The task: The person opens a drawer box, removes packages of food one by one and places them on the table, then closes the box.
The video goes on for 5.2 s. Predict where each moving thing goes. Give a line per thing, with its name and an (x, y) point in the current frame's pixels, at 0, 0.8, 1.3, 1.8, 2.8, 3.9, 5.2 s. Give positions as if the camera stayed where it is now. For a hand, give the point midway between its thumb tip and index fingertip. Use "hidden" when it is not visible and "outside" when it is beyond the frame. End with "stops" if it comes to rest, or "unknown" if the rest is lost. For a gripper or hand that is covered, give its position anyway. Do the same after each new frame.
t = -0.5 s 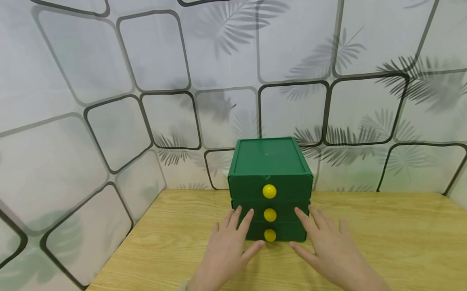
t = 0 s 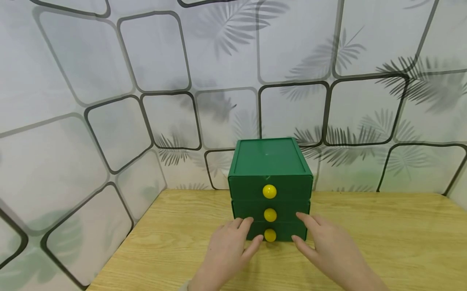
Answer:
left hand: (257, 228) (247, 218) (240, 205) (230, 189) (227, 171) (232, 172) (231, 172)
right hand: (293, 226) (292, 229) (288, 231) (285, 234) (281, 231) (276, 194) (266, 194)

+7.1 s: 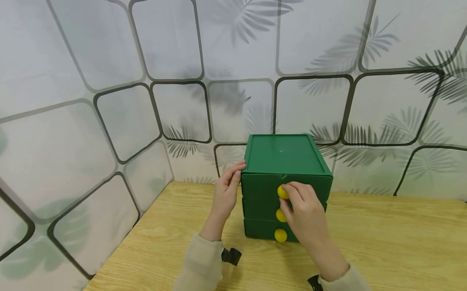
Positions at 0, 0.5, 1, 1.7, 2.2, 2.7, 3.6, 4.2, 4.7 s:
green top drawer with yellow knob: (285, 187) (285, 188) (285, 191) (286, 194) (285, 197) (286, 200) (287, 205) (286, 209) (287, 211)
right hand: (281, 193) (282, 195) (283, 198) (283, 202) (283, 205) (285, 209) (285, 216) (286, 220) (287, 222)

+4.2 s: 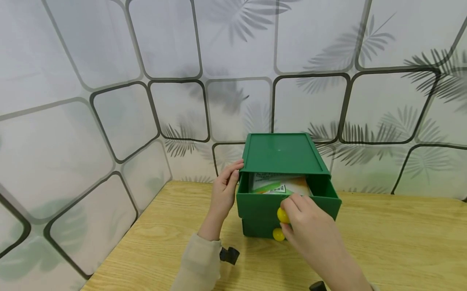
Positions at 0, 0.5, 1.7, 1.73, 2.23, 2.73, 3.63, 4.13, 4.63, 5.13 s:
green top drawer with yellow knob: (285, 207) (285, 209) (284, 209) (284, 209) (284, 210) (284, 213) (284, 217) (284, 219) (284, 221) (285, 222)
right hand: (284, 218) (285, 220) (282, 222) (282, 222) (283, 223) (283, 228) (284, 236) (284, 238) (283, 241) (283, 243)

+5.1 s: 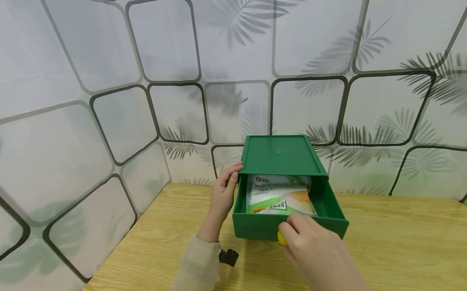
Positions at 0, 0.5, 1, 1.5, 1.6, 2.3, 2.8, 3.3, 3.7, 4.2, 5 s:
green top drawer with yellow knob: (284, 225) (284, 227) (285, 228) (285, 229) (285, 229) (286, 232) (287, 234) (287, 235) stops
right hand: (282, 245) (281, 248) (283, 249) (284, 253) (284, 253) (286, 258) (287, 261) (287, 263) (287, 265) (284, 261) (286, 244)

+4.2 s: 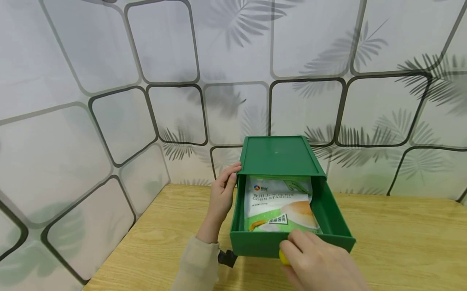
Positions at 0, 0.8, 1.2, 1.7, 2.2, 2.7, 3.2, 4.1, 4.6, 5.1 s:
white and green corn starch bag: (279, 205) (279, 205) (279, 205) (279, 205) (279, 205) (279, 205) (279, 205) (270, 207) stops
right hand: (282, 262) (285, 245) (287, 236) (299, 215) (301, 216) (302, 218) (299, 220) (296, 218) (295, 209) (283, 208)

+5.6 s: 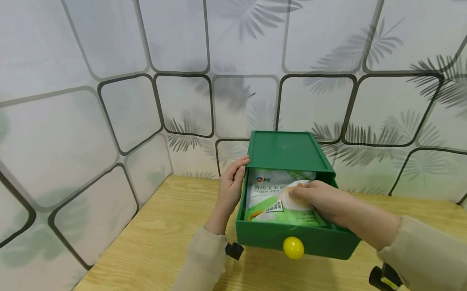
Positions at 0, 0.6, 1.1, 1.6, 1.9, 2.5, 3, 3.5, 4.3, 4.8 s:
white and green corn starch bag: (282, 197) (282, 198) (282, 197) (282, 197) (282, 199) (283, 197) (284, 195) (286, 194) (310, 202) hidden
right hand: (285, 196) (283, 196) (285, 194) (282, 195) (282, 199) (286, 197) (289, 190) (292, 185) (320, 193) unknown

